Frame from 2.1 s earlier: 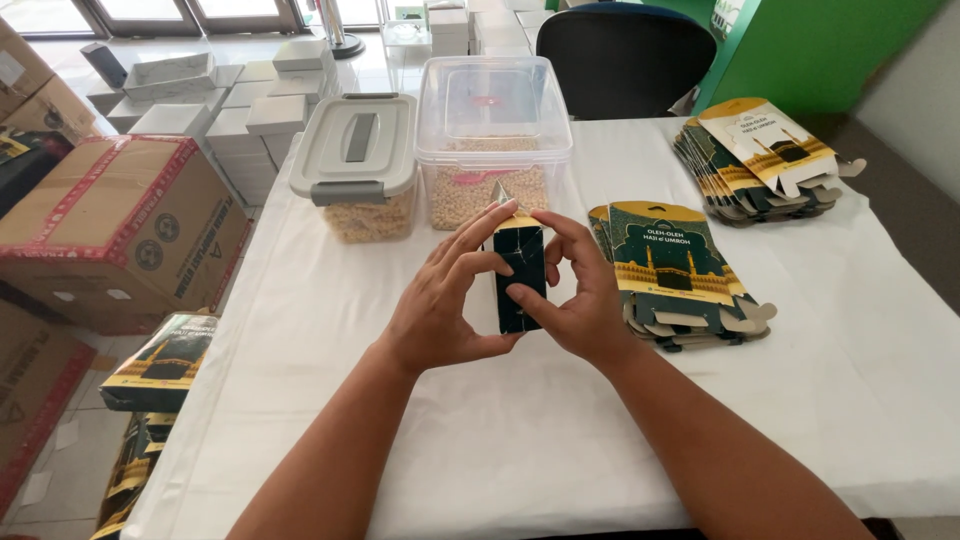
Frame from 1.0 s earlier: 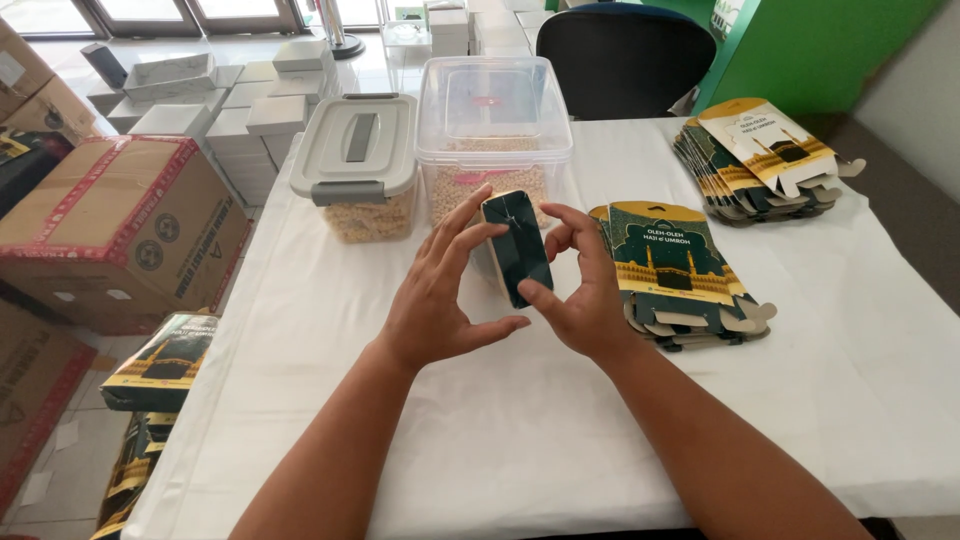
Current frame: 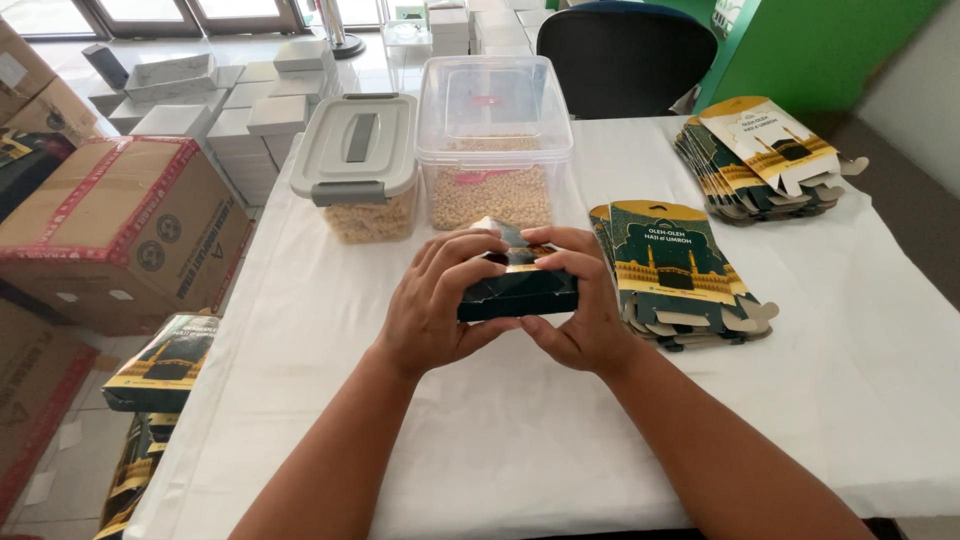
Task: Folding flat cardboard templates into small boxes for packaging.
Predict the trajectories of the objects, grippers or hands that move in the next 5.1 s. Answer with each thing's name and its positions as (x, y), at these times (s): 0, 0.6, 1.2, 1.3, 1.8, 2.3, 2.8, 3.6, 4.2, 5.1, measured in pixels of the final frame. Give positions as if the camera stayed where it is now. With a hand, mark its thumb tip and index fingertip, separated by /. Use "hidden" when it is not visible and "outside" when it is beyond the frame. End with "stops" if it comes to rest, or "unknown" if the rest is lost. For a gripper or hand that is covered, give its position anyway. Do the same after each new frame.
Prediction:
green and gold cardboard gift box: (510, 273) (516, 259) (495, 190) (499, 197) (494, 265) (503, 263) (497, 262) (499, 275) stops
left hand: (522, 329)/(500, 266) (520, 303)/(513, 245) (424, 222)/(398, 180) (454, 235)/(394, 183) (520, 298)/(436, 181) (496, 290)/(491, 208) (521, 294)/(469, 199) (496, 277)/(473, 259) (471, 253)/(467, 252) (477, 262)/(469, 226)
right hand: (517, 320)/(542, 259) (518, 296)/(545, 248) (537, 254)/(591, 193) (546, 242)/(592, 185) (550, 245)/(541, 237) (557, 248)/(553, 235) (551, 271)/(546, 245) (525, 268)/(536, 224) (529, 262)/(542, 234) (530, 260)/(554, 212)

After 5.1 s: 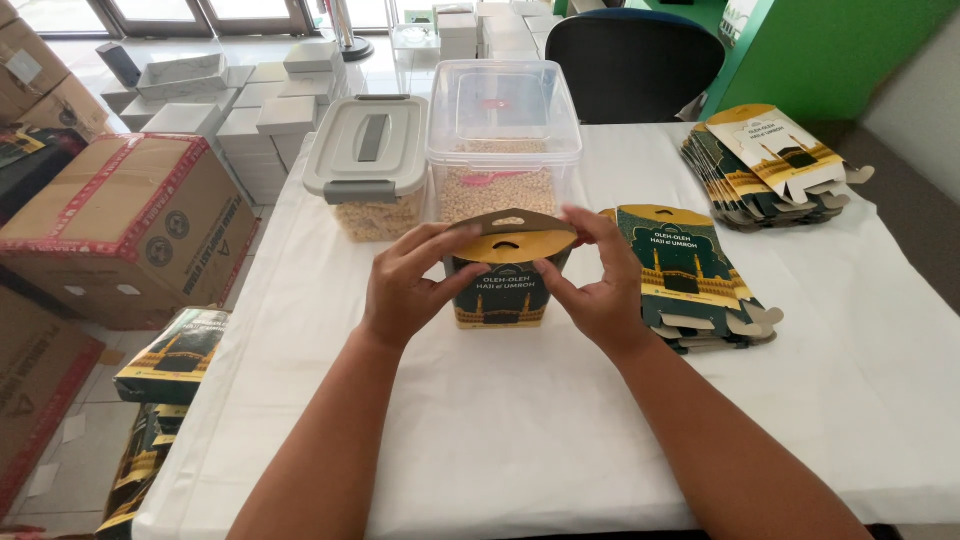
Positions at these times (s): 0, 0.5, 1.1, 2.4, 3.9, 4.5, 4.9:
green and gold cardboard gift box: (502, 276) (505, 284) (508, 287) (488, 249) (152, 445) hidden hidden
left hand: (487, 262)/(480, 225) (492, 267)/(480, 263) (491, 264)/(483, 260) (485, 304)/(421, 204) (131, 479)/(133, 454) (330, 263)/(339, 220) (506, 303)/(500, 263)
right hand: (539, 260)/(563, 214) (509, 280)/(524, 247) (564, 253)/(551, 253) (505, 291)/(519, 264) (504, 335)/(500, 312) (519, 316)/(523, 291) (620, 281)/(673, 279)

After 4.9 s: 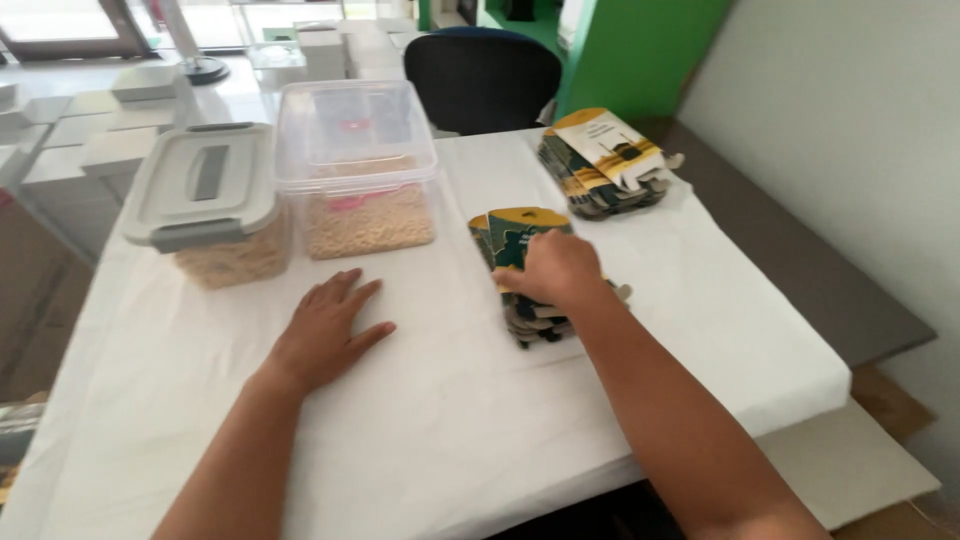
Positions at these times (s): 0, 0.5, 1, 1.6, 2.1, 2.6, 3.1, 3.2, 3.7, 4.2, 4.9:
green and gold cardboard gift box: (540, 262) (548, 256) (356, 276) (329, 254) (308, 267) (318, 288) (327, 300) (326, 299) (308, 278) (321, 278) (335, 278)
left hand: (388, 325)/(377, 286) (373, 308)/(368, 281) (294, 271)/(350, 291) (346, 280)/(330, 245) (403, 326)/(305, 224) (397, 322)/(309, 256) (342, 303)/(358, 281) (341, 301)/(354, 280) (355, 301)/(366, 276) (373, 316)/(351, 265) (362, 312)/(365, 306)
right hand: (494, 283)/(541, 272) (534, 248)/(548, 261) (394, 270)/(391, 267) (398, 265)/(399, 216) (367, 326)/(348, 233) (394, 286)/(383, 262) (407, 285)/(391, 268) (407, 280)/(392, 263) (381, 314)/(390, 263) (388, 310)/(389, 289) (383, 314)/(393, 303)

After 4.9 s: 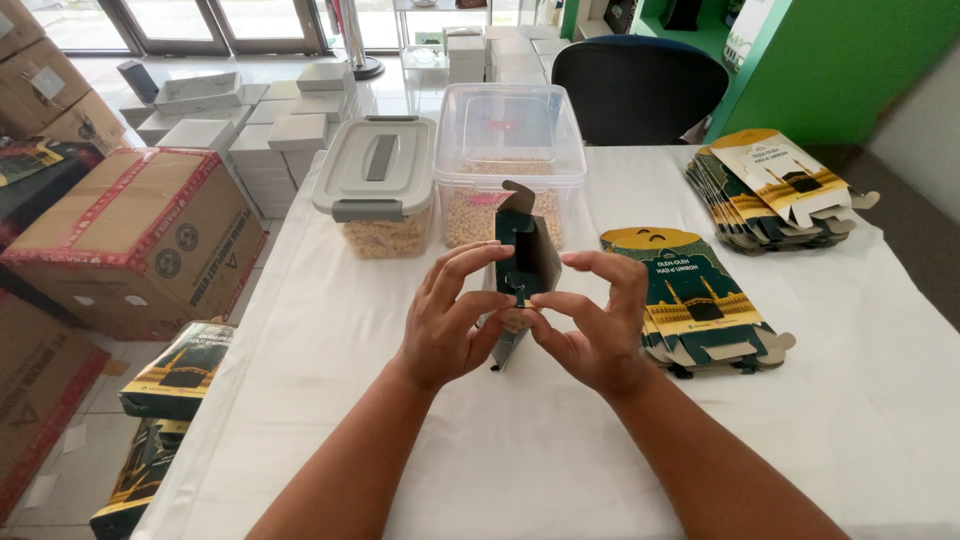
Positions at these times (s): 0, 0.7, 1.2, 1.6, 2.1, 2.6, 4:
green and gold cardboard gift box: (521, 274) (522, 255) (523, 273) (519, 270) (517, 271) (525, 257) (536, 270)
left hand: (511, 307)/(514, 303) (509, 287)/(478, 232) (528, 318)/(528, 289) (517, 309)/(521, 298) (515, 304)/(516, 299) (505, 280)/(479, 245) (524, 300)/(520, 272)
right hand: (525, 313)/(537, 304) (565, 260)/(569, 232) (544, 304)/(540, 300) (534, 306)/(539, 298) (532, 305)/(535, 297) (569, 304)/(565, 265) (536, 272)/(538, 254)

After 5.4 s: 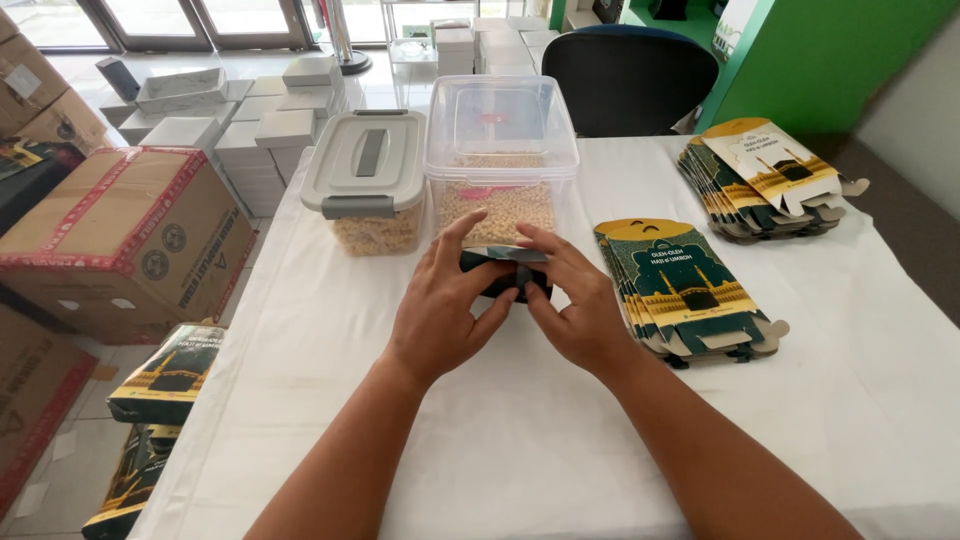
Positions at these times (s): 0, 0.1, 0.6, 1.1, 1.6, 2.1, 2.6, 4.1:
green and gold cardboard gift box: (504, 272) (501, 275) (499, 275) (485, 265) (503, 255) (494, 254) (500, 255) (523, 286)
left hand: (513, 288)/(510, 272) (508, 286)/(505, 273) (510, 299)/(514, 279) (503, 284)/(495, 276) (485, 270)/(470, 244) (475, 259)/(444, 212) (533, 332)/(483, 214) (528, 344)/(510, 281)
right hand: (524, 286)/(511, 263) (516, 293)/(504, 268) (514, 287)/(508, 273) (509, 297)/(499, 263) (537, 268)/(537, 234) (528, 278)/(537, 244) (515, 313)/(526, 271) (530, 287)/(547, 229)

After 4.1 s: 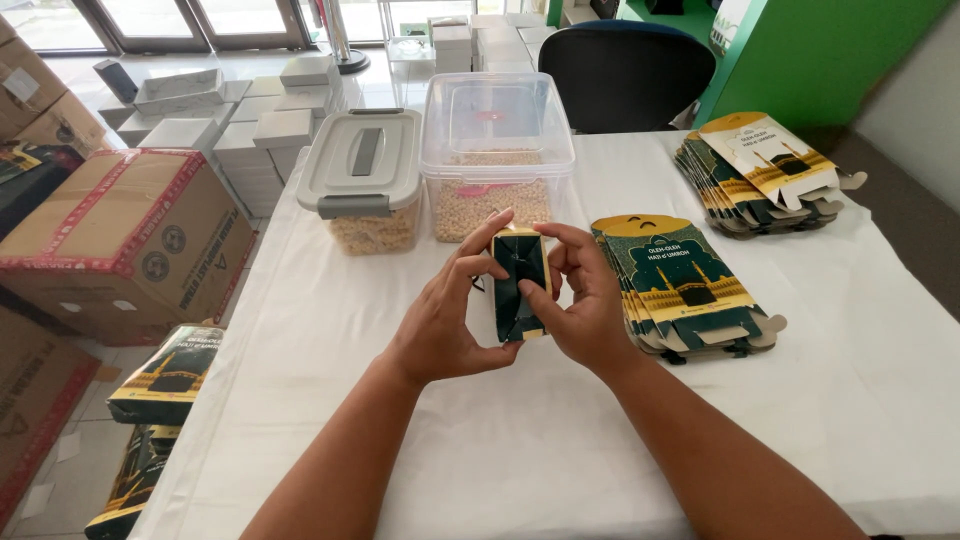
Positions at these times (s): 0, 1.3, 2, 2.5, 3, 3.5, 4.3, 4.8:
green and gold cardboard gift box: (519, 283) (510, 275) (514, 256) (501, 222) (490, 262) (482, 259) (496, 275) (496, 275)
left hand: (524, 341)/(505, 278) (517, 329)/(492, 275) (492, 274)/(469, 225) (458, 239)/(418, 204) (525, 328)/(466, 215) (502, 292)/(446, 202) (530, 327)/(482, 215) (488, 274)/(452, 228)
right hand: (526, 284)/(543, 226) (510, 319)/(539, 271) (517, 276)/(595, 203) (535, 254)/(582, 200) (540, 274)/(521, 221) (559, 251)/(548, 233) (545, 270)/(537, 265) (528, 268)/(522, 237)

